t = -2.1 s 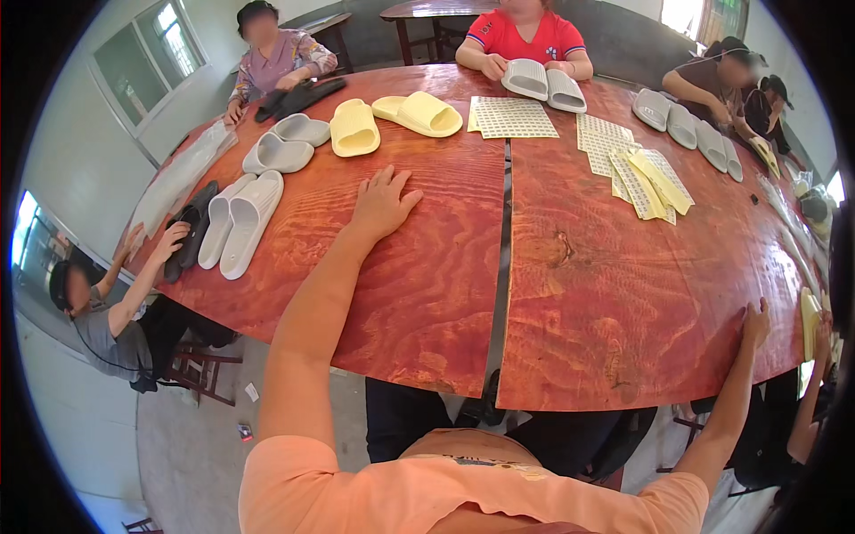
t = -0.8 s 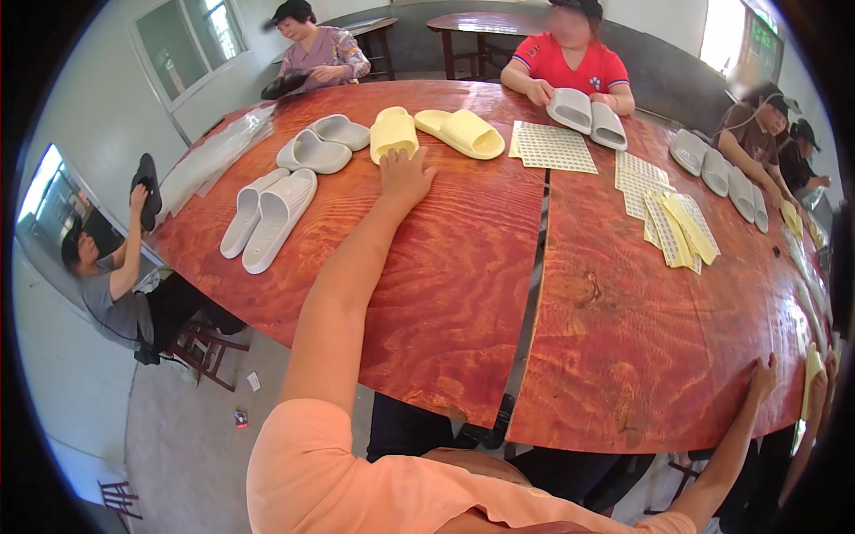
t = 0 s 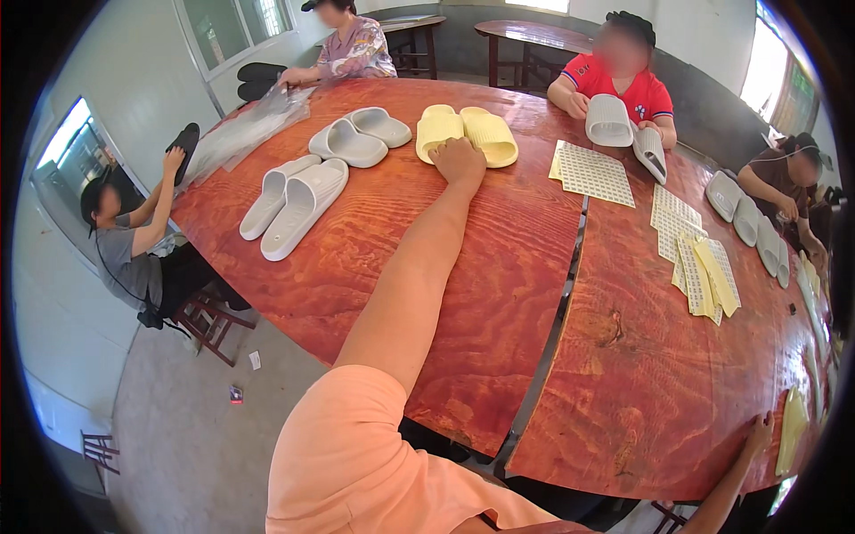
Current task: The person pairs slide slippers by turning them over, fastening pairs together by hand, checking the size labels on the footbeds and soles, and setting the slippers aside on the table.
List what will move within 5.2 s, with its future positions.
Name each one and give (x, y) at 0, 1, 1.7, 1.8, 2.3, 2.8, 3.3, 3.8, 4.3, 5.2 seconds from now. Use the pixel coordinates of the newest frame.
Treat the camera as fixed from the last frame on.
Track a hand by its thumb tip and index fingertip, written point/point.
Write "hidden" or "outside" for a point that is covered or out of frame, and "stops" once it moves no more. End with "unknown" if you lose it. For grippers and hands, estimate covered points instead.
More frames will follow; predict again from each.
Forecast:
pair of yellow slide slippers: (466, 132) (619, 342) (607, 344) (609, 344) (606, 364) (642, 356) (628, 357) (644, 340) (661, 346) (735, 347)
left hand: (473, 146)/(466, 149) (551, 307)/(565, 302) (540, 309)/(553, 277) (542, 308)/(552, 275) (542, 334)/(562, 311) (551, 329)/(566, 288) (551, 330)/(563, 291) (552, 321)/(562, 277) (548, 325)/(561, 297) (532, 326)/(548, 310)
right hand: (761, 416)/(770, 411) (716, 329)/(746, 301) (661, 323)/(670, 304) (664, 323)/(670, 305) (608, 366)/(616, 337) (639, 352)/(651, 348) (630, 354)/(642, 350) (644, 347)/(651, 335) (655, 348)/(664, 330) (736, 365)/(749, 348)

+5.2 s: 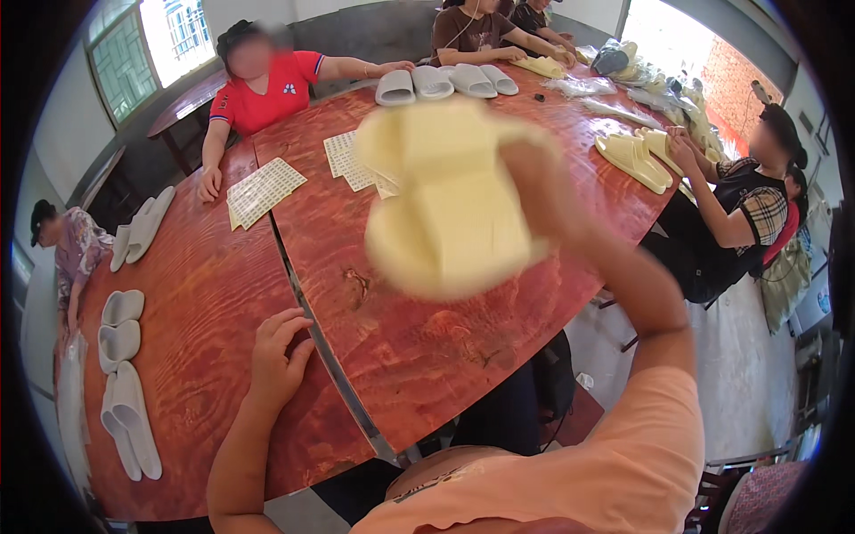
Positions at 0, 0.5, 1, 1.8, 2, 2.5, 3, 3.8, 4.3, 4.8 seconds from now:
pair of yellow slide slippers: (452, 194) (551, 104) stops
pair of yellow slide slippers: (632, 160) (632, 160) (632, 160) (632, 160) (632, 160) (632, 160) (632, 160) (569, 197) (480, 278) (472, 276)
right hand: (497, 193)/(494, 170) (471, 172)/(462, 156) (359, 270)/(343, 242) (368, 276)/(350, 252) (367, 277)/(350, 253) (368, 277)/(351, 253) (556, 173)/(572, 143) (553, 213)/(564, 207) (491, 263)/(485, 245) (496, 274)/(491, 236)

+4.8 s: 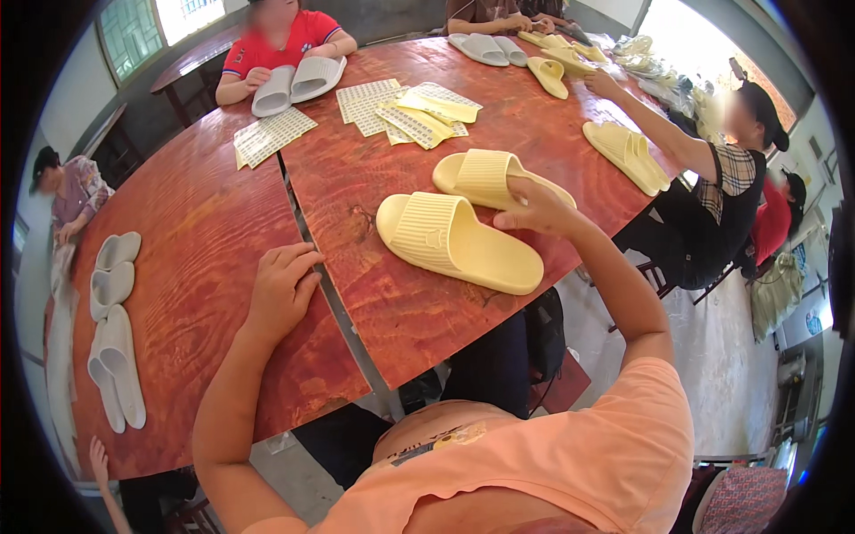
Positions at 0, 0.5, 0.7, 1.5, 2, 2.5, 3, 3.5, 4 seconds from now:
pair of yellow slide slippers: (474, 218) (461, 232) (460, 232) (434, 257) (423, 341) (325, 308) (129, 242) (81, 371) (81, 371)
right hand: (496, 221)/(492, 188) (501, 246)/(486, 194) (514, 245)/(492, 190) (425, 262)/(418, 228) (400, 373)/(366, 346) (273, 363)/(251, 350) (82, 307)/(83, 282) (157, 245)/(151, 230) (403, 145)/(398, 113)

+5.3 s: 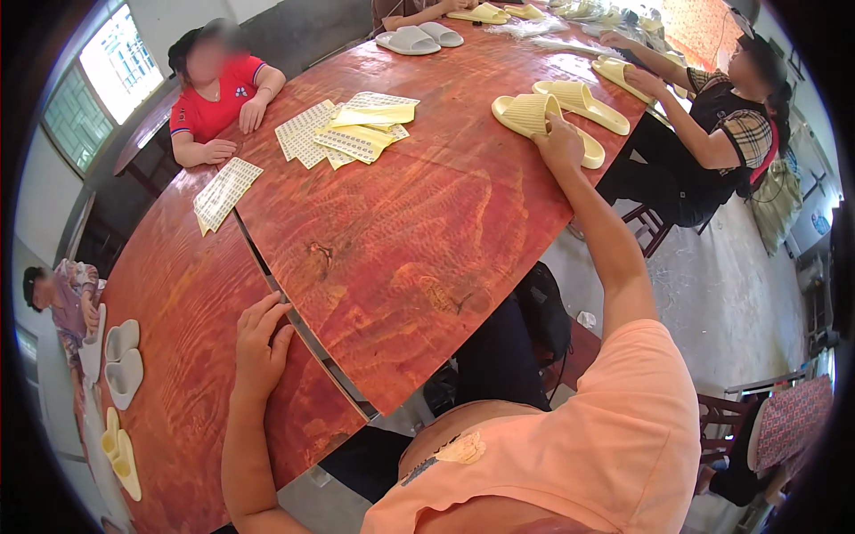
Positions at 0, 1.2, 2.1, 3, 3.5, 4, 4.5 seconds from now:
pair of yellow slide slippers: (561, 117) (373, 286) (262, 191) (273, 247) (219, 420) (150, 460) (151, 453)
left hand: (286, 329)/(285, 307) (296, 322)/(291, 301) (307, 311)/(303, 291) (313, 311)/(308, 297) (321, 287)/(317, 269) (319, 297)/(313, 287) (306, 311)/(304, 294)
right hand: (536, 135)/(547, 115) (418, 265)/(399, 236) (308, 187)/(298, 153) (287, 244)/(271, 224) (206, 402)/(202, 391) (162, 450)/(144, 438) (228, 375)/(210, 362)

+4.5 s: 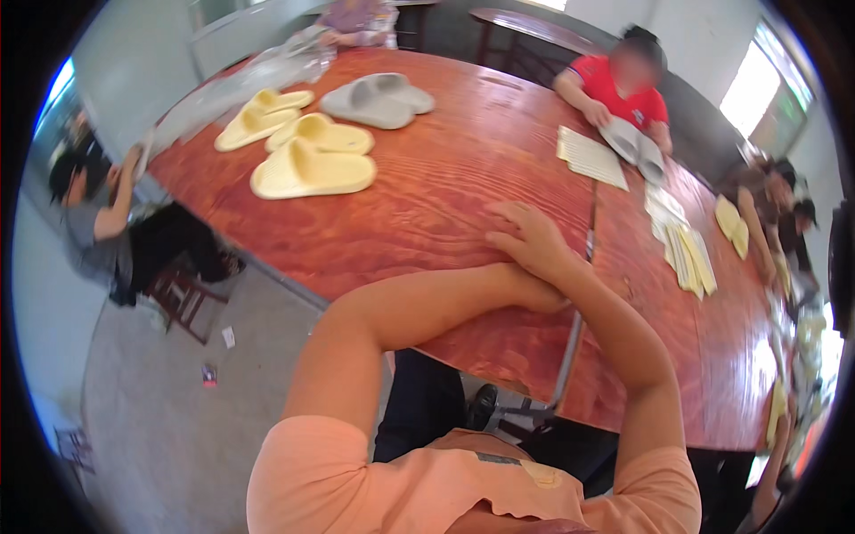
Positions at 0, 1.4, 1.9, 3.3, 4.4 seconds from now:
right hand: (494, 240)/(491, 215) (474, 249)/(472, 246) (472, 246)/(472, 248) (474, 249)/(475, 251) (479, 244)/(479, 244)

